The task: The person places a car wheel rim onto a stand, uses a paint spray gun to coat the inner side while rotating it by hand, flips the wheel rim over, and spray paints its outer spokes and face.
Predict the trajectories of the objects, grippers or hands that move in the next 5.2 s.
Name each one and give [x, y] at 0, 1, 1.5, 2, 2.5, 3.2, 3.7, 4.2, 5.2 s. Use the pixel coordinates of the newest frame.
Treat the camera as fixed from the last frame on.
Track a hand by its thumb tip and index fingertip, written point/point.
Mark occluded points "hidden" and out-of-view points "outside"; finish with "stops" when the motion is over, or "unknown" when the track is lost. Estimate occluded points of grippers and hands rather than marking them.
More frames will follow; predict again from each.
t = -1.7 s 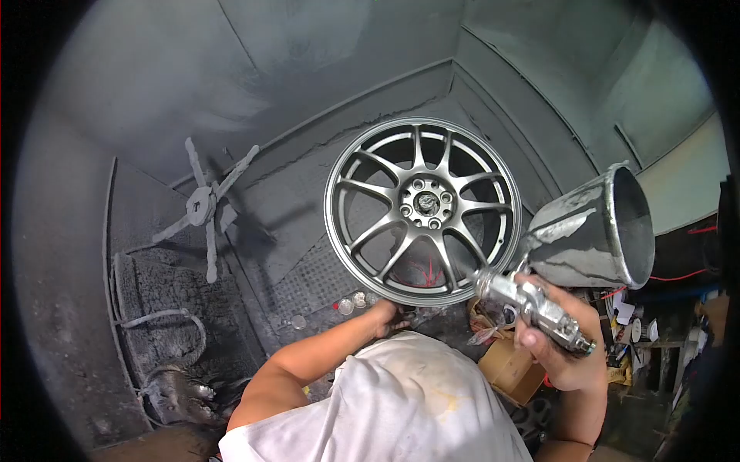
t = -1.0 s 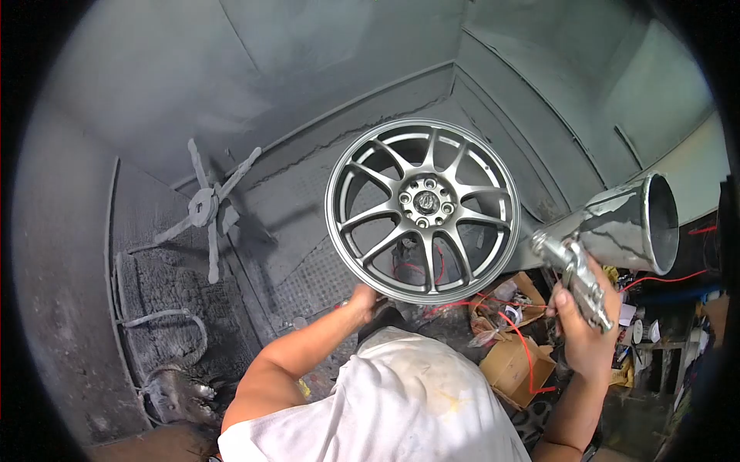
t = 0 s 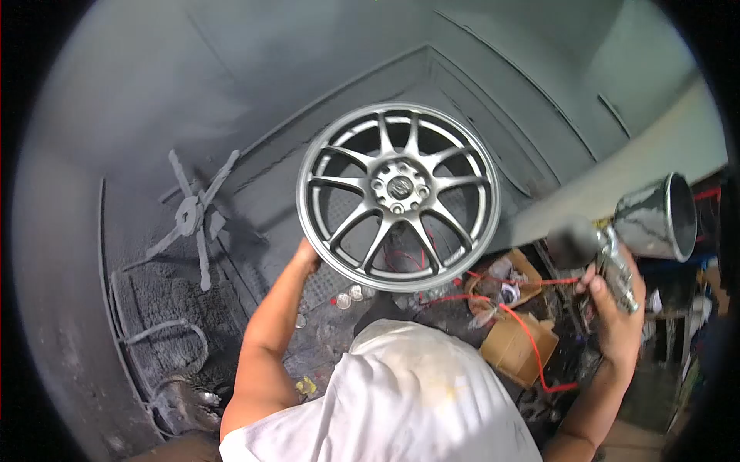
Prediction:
silver alloy wheel rim: [399, 191] [403, 189] [405, 188] [401, 191] [392, 197] [388, 189] [387, 185] [380, 187] [391, 196]
metal paint spray gun with cup: [620, 254] [564, 339] [534, 257] [600, 274] [617, 285] [564, 335] [589, 355] [591, 338] [556, 325]
left hand: [325, 232]/[332, 232] [427, 310]/[432, 302] [380, 286]/[377, 275] [357, 261]/[370, 264] [290, 181]/[291, 183] [410, 290]/[424, 289] [330, 252]/[346, 253] [318, 246]/[331, 244] [305, 234]/[317, 236]
right hand: [595, 277]/[605, 237] [553, 383]/[559, 336] [505, 296]/[508, 240] [584, 295]/[596, 267] [605, 301]/[613, 273] [553, 362]/[555, 329] [581, 373]/[577, 350] [585, 353]/[583, 329] [540, 357]/[553, 308]

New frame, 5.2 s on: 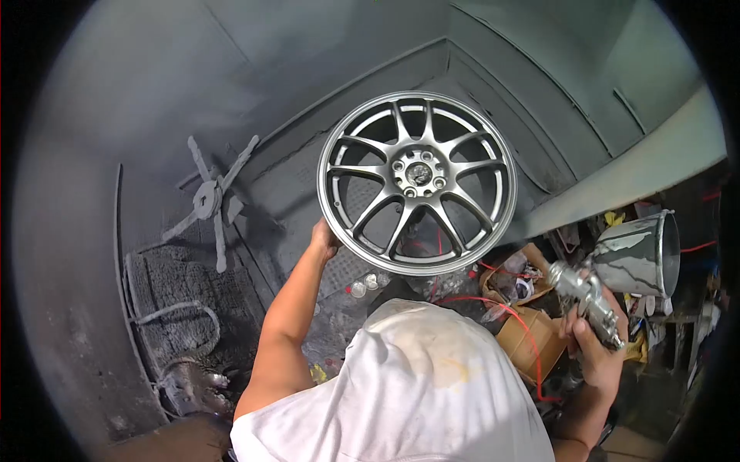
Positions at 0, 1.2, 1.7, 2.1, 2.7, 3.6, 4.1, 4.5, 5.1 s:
silver alloy wheel rim: [419, 177] [438, 173] [455, 179] [464, 180] [479, 182] [475, 186] [471, 185] [472, 179] [464, 181]
metal paint spray gun with cup: [594, 289] [602, 305] [624, 284] [610, 300] [616, 308] [624, 300] [644, 281] [628, 319] [639, 310]
left hand: [329, 211]/[341, 214] [372, 241]/[382, 239] [431, 263]/[440, 263] [421, 259]/[429, 257] [463, 273]/[470, 272] [480, 297]/[482, 292] [416, 242]/[423, 242] [498, 281]/[501, 277] [425, 260]/[432, 258]
right hand: [582, 318]/[588, 275] [605, 340]/[591, 300] [621, 313]/[614, 281] [608, 328]/[603, 295] [608, 339]/[604, 308] [615, 326]/[614, 294] [634, 297]/[633, 274] [623, 339]/[620, 316] [633, 331]/[634, 306]

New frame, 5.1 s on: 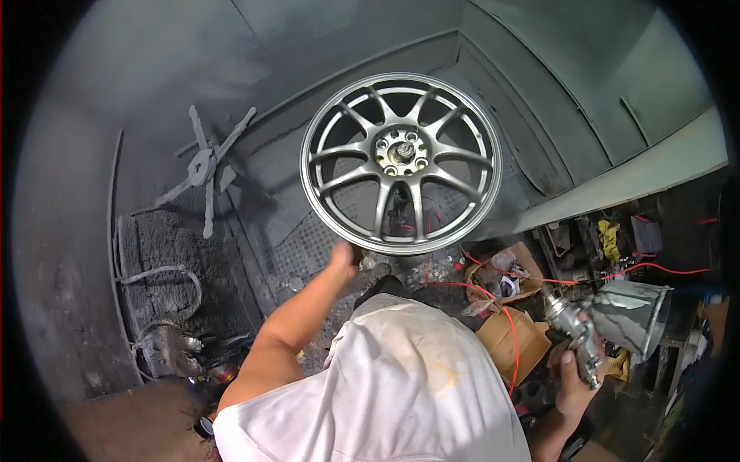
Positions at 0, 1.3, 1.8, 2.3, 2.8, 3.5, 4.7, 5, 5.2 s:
silver alloy wheel rim: [401, 155] [397, 159] [396, 163] [395, 166] [395, 167] [397, 161] [388, 159] stops
metal paint spray gun with cup: [583, 326] [536, 298] [583, 304] [496, 329] [573, 266] [530, 293] [558, 297] [521, 289] [574, 279]
left hand: [353, 234]/[361, 232] [378, 248]/[388, 248] [339, 222]/[347, 222] [377, 273]/[383, 267] [330, 224]/[336, 220] [377, 271]/[387, 269] [343, 241]/[347, 237] [353, 244]/[360, 241] [371, 255]/[372, 244]
right hand: [565, 355]/[580, 320] [509, 332]/[527, 285] [548, 330]/[576, 285] [476, 371]/[483, 331] [550, 287]/[574, 249] [496, 323]/[517, 278] [527, 329]/[552, 276] [488, 327]/[508, 274] [542, 300]/[569, 259]

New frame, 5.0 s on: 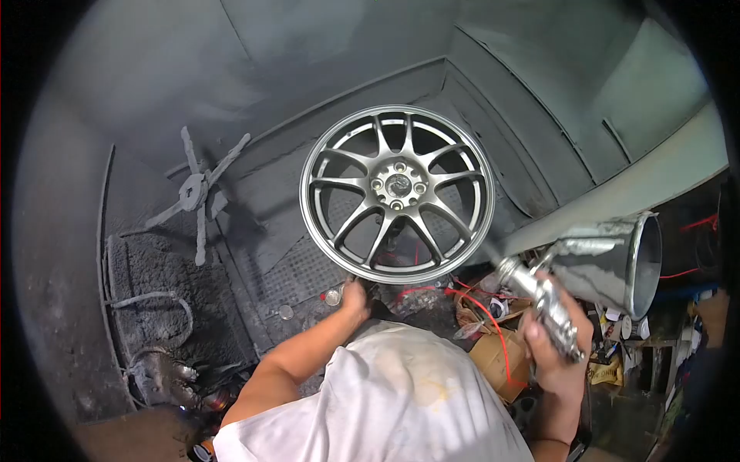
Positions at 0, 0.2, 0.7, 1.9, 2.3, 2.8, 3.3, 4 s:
metal paint spray gun with cup: [555, 293] [592, 281] [569, 365] [604, 319] [554, 322] [514, 326] [577, 286] [568, 322]
left hand: [363, 271]/[369, 267] [381, 281]/[380, 270] [327, 240]/[336, 243] [332, 262]/[346, 263] [340, 293]/[351, 296] [316, 283]/[322, 283] [371, 337]/[370, 332] [341, 399]/[338, 397]
right hand: [532, 330]/[540, 283] [569, 302]/[584, 266] [559, 384]/[558, 359] [587, 342]/[597, 310] [541, 359]/[553, 312] [505, 363]/[508, 335] [569, 326]/[561, 281] [546, 349]/[557, 306]

